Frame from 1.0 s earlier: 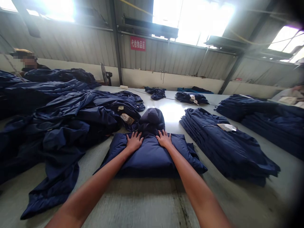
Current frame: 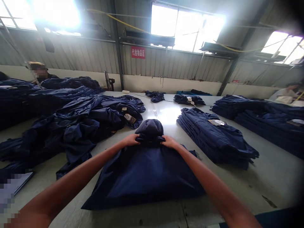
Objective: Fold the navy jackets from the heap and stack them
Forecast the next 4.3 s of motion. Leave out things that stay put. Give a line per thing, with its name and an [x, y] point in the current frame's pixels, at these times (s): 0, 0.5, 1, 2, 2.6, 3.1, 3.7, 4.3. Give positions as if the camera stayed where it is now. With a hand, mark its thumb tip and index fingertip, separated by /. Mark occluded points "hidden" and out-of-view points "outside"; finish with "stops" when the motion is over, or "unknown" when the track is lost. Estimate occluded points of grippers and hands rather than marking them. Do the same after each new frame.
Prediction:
navy hooded jacket: [149, 170] [151, 141] [151, 147] [149, 136] [151, 135] [151, 133] stops
left hand: [140, 143]/[142, 139] [143, 114]/[140, 104] [145, 130]/[143, 126] [132, 129]/[134, 128] [142, 142]/[142, 138] [140, 139]/[140, 139] [141, 145]/[141, 137] [139, 143]/[138, 135]
right hand: [161, 143]/[161, 139] [163, 112]/[165, 105] [158, 129]/[160, 126] [171, 129]/[167, 128] [160, 143]/[162, 138] [160, 142]/[159, 139] [161, 146]/[158, 140] [176, 141]/[171, 135]

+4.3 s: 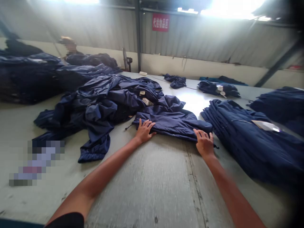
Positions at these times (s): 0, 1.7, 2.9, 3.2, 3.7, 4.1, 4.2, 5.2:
navy hooded jacket: [172, 123] [168, 156] [162, 162] [161, 162] [162, 145] [162, 143] [160, 143] [159, 133]
left hand: [155, 132]/[155, 124] [130, 184]/[137, 175] [151, 135]/[154, 130] [149, 131]/[151, 126] [144, 137]/[147, 131] [143, 134]/[146, 129] [142, 132]/[146, 128] [183, 133]/[186, 131]
right hand: [200, 139]/[193, 130] [219, 202]/[207, 182] [185, 138]/[185, 131] [182, 135]/[182, 131] [181, 139]/[181, 135] [182, 139]/[179, 136] [180, 137]/[177, 134] [194, 133]/[194, 129]

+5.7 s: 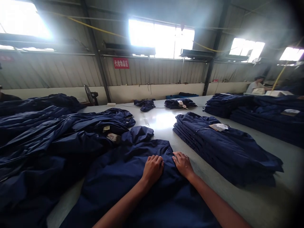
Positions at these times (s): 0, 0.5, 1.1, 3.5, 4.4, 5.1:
navy hooded jacket: [133, 184] [140, 211] [155, 206] [145, 189] [155, 178] [154, 175]
navy jacket with paper tags: [105, 135] [105, 135] [105, 135] [105, 135] [105, 135] [95, 126]
left hand: [163, 162]/[164, 162] [116, 164]/[116, 157] [121, 170]/[120, 172] outside/[122, 220] [119, 152]/[121, 148] [89, 115]/[92, 116]
right hand: [173, 156]/[172, 153] [180, 206]/[176, 190] [189, 177]/[189, 176] [159, 150]/[159, 145] [176, 155]/[175, 149] [177, 156]/[176, 150]

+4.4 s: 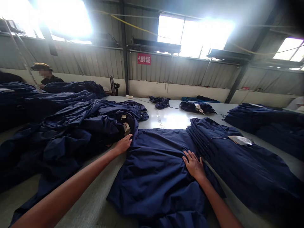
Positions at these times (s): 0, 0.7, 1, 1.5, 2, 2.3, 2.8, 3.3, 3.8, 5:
navy hooded jacket: [159, 172] [158, 170] [158, 173] [156, 180] [154, 178] [149, 178] [149, 181] [147, 170] [146, 164] [146, 171]
navy jacket with paper tags: [121, 125] [117, 112] [99, 113] [105, 120] [105, 120] [105, 120] hidden hidden hidden hidden
left hand: [131, 140]/[133, 137] [113, 102]/[115, 104] [90, 105]/[82, 98] [136, 160]/[140, 152] [134, 154]/[136, 147] [128, 151]/[131, 146] outside/[169, 215] [184, 164]/[187, 162] [179, 159]/[186, 154] [183, 157]/[184, 151]
right hand: [184, 157]/[184, 151] [185, 158]/[184, 152] [185, 158]/[184, 152] [181, 159]/[179, 153] [179, 154]/[179, 150] [180, 148]/[179, 145] [188, 162]/[187, 156] [195, 160]/[191, 160] [194, 159]/[184, 158] [206, 158]/[203, 157]

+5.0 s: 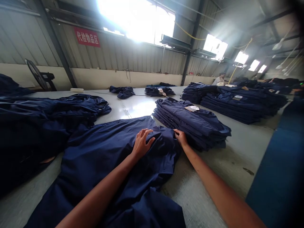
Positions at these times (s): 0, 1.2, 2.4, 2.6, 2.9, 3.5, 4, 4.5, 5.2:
navy hooded jacket: [116, 168] [116, 174] [116, 177] stops
left hand: [153, 138]/[153, 132] [156, 141]/[157, 130] [155, 143]/[159, 138] [152, 145]/[158, 143] [158, 144]/[158, 133] [151, 146]/[156, 143] [158, 142]/[159, 138] [163, 153]/[165, 147] [163, 154]/[163, 147]
right hand: [172, 131]/[170, 131] [175, 134]/[174, 131] [164, 141]/[160, 139] [162, 144]/[164, 133] [169, 139]/[170, 136] [162, 144]/[166, 128] [178, 136]/[170, 127] [170, 137]/[167, 132] [167, 142]/[166, 135]

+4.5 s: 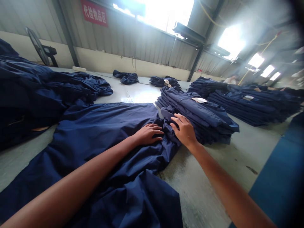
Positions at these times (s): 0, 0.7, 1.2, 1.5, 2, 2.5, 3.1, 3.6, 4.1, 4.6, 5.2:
navy hooded jacket: [109, 156] [110, 155] [109, 157] [110, 157] [110, 154] [111, 153] [113, 152] [114, 154] [121, 162] [117, 167] [125, 151]
left hand: [163, 140]/[165, 134] [162, 141]/[163, 134] [162, 142]/[162, 133] [162, 144]/[163, 132] [163, 141]/[162, 129] [159, 129]/[162, 125] [158, 128]/[161, 125] [156, 124]/[160, 123] [45, 158]/[51, 149] [27, 193]/[40, 175] [64, 168]/[65, 154]
right hand: [173, 123]/[170, 118] [168, 129]/[168, 123] [159, 137]/[162, 128] [162, 142]/[162, 128] [168, 138]/[167, 141] [175, 144]/[170, 146] [175, 151]/[173, 151] [160, 137]/[158, 130] [154, 137]/[150, 133] [65, 161]/[48, 165] [75, 152]/[75, 148]

